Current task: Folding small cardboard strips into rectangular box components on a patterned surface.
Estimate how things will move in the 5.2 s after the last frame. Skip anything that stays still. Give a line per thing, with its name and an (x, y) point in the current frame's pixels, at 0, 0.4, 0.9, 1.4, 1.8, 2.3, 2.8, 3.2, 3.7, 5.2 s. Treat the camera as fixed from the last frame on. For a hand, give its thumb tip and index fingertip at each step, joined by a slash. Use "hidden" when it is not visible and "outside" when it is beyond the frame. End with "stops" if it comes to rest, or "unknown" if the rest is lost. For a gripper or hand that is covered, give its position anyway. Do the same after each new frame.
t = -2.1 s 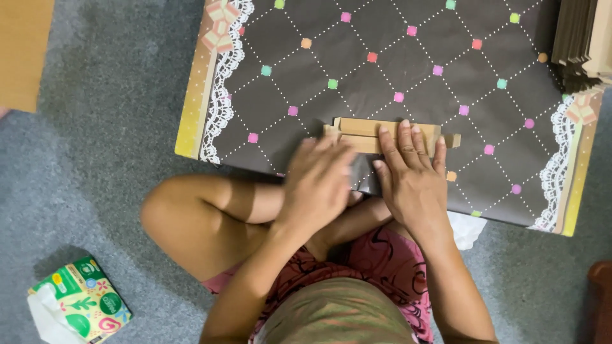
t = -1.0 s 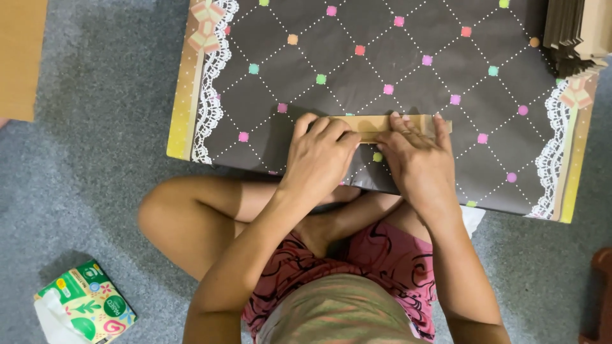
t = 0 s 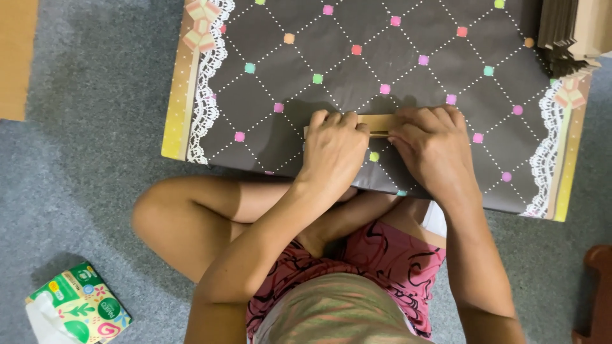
left hand: (362, 135)/(358, 137) (364, 133)/(364, 131) (363, 137)/(364, 134) (357, 136)/(362, 138) (362, 137)/(362, 138) (364, 138)/(361, 135) (361, 132)/(361, 135) (344, 148)/(356, 143) (355, 134)/(360, 137) (344, 126)/(342, 123)
right hand: (390, 137)/(396, 133) (386, 137)/(388, 132) (402, 143)/(407, 138) (386, 127)/(387, 117) (386, 131)/(385, 124) (395, 133)/(390, 134) (412, 132)/(409, 128) (421, 130)/(416, 125) (385, 142)/(385, 128) (383, 141)/(384, 138)

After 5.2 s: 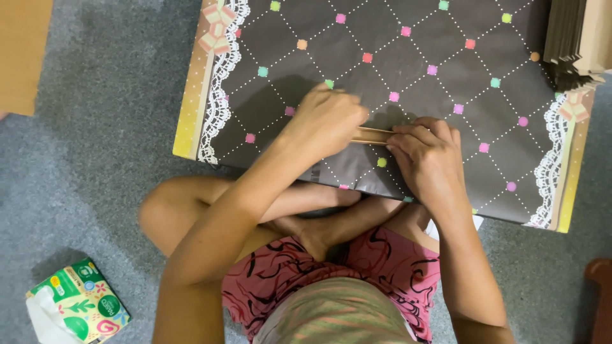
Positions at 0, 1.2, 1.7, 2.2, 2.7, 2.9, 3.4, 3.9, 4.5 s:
small brown cardboard box blank: (377, 137) (385, 139) (386, 139) (399, 146) stops
left hand: (351, 131)/(350, 128) (369, 137)/(372, 143) (371, 143)/(375, 147) (400, 174)/(392, 143) (401, 134)/(406, 99) (405, 139)/(406, 98) (399, 140)/(403, 98) (398, 141)/(401, 96) (396, 141)/(404, 102)
right hand: (390, 147)/(391, 144) (412, 140)/(411, 132) (426, 135)/(429, 121) (410, 134)/(424, 117) (413, 124)/(425, 103) (406, 125)/(415, 102) (409, 126)/(413, 104) (409, 123)/(411, 103) (421, 112)/(425, 91)

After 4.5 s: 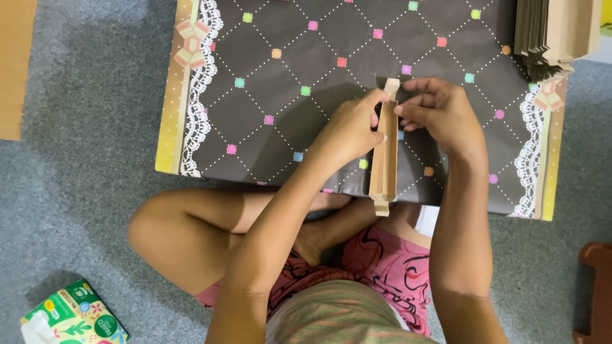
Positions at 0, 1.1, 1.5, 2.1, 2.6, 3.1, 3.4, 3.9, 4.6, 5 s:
left hand: (380, 141)/(385, 102) (380, 133)/(387, 95) (382, 136)/(388, 97) (381, 133)/(386, 95) (385, 134)/(386, 95) (385, 134)/(388, 97) (383, 133)/(386, 88) (385, 126)/(384, 85) (376, 126)/(402, 106) (378, 118)/(398, 108)
right hand: (403, 111)/(405, 90) (400, 111)/(398, 99) (395, 110)/(396, 101) (397, 106)/(390, 99) (391, 102)/(388, 99) (397, 106)/(396, 100) (399, 104)/(391, 98) (406, 115)/(401, 90) (389, 125)/(405, 120) (372, 176)/(391, 160)

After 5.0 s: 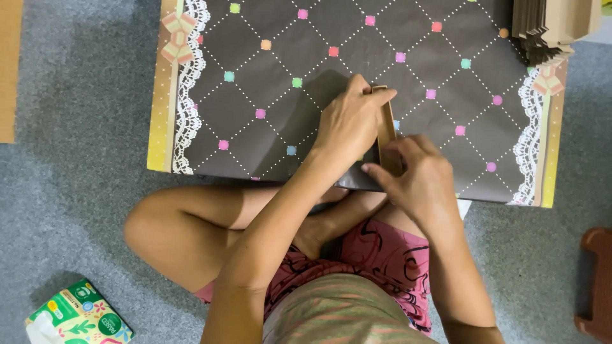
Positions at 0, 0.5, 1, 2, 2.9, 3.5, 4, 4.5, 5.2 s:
small brown cardboard box blank: (386, 136) (381, 117) (378, 114) (378, 110) stops
left hand: (372, 110)/(391, 98) (375, 135)/(385, 133) (378, 129)/(386, 134) (366, 163)/(386, 124) (366, 162)/(382, 132) stops
right hand: (366, 169)/(385, 152) (375, 154)/(399, 147) (390, 190)/(389, 164) (382, 159)/(387, 155) (380, 158)/(380, 153) (385, 158)/(385, 152) (384, 159)/(392, 150) (382, 160)/(388, 149) (387, 157)/(384, 152)

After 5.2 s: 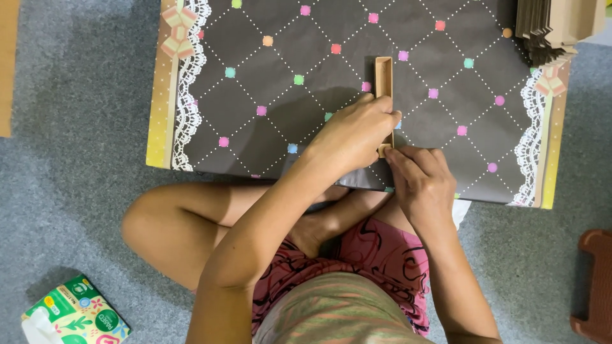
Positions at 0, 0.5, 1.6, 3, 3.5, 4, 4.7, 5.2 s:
small brown cardboard box blank: (384, 107) (386, 108) (358, 139) (360, 137) (361, 135) (363, 134) stops
left hand: (371, 156)/(383, 130) (372, 156)/(380, 134) (370, 143)/(366, 139) (312, 147)/(312, 122) (308, 141)/(316, 115) (314, 143)/(321, 116) (326, 142)/(326, 143) (373, 138)/(369, 143)
right hand: (390, 156)/(387, 151) (384, 158)/(385, 154) (396, 150)/(405, 133) (397, 150)/(399, 147) (396, 149)/(401, 147) (398, 148)/(406, 142) (404, 144)/(409, 141) (398, 145)/(402, 139)

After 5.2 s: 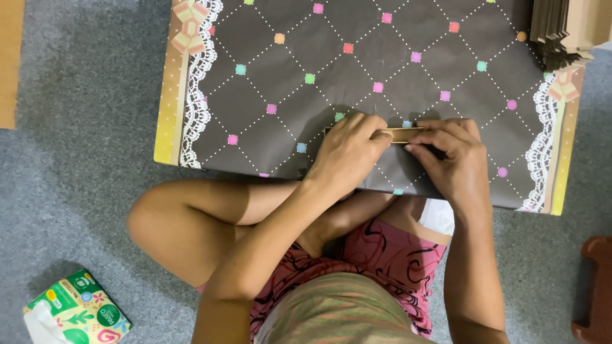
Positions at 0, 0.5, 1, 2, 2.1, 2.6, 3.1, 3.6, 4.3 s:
left hand: (382, 139)/(378, 144) (384, 137)/(380, 142) (389, 137)/(383, 140) (360, 127)/(361, 127) (359, 125)/(361, 128) (386, 126)/(387, 130) (332, 155)/(330, 132) (330, 144)/(332, 123) (323, 142)/(323, 121)
right hand: (407, 147)/(412, 141) (410, 133)/(414, 122) (399, 131)/(401, 125) (395, 143)/(400, 139) stops

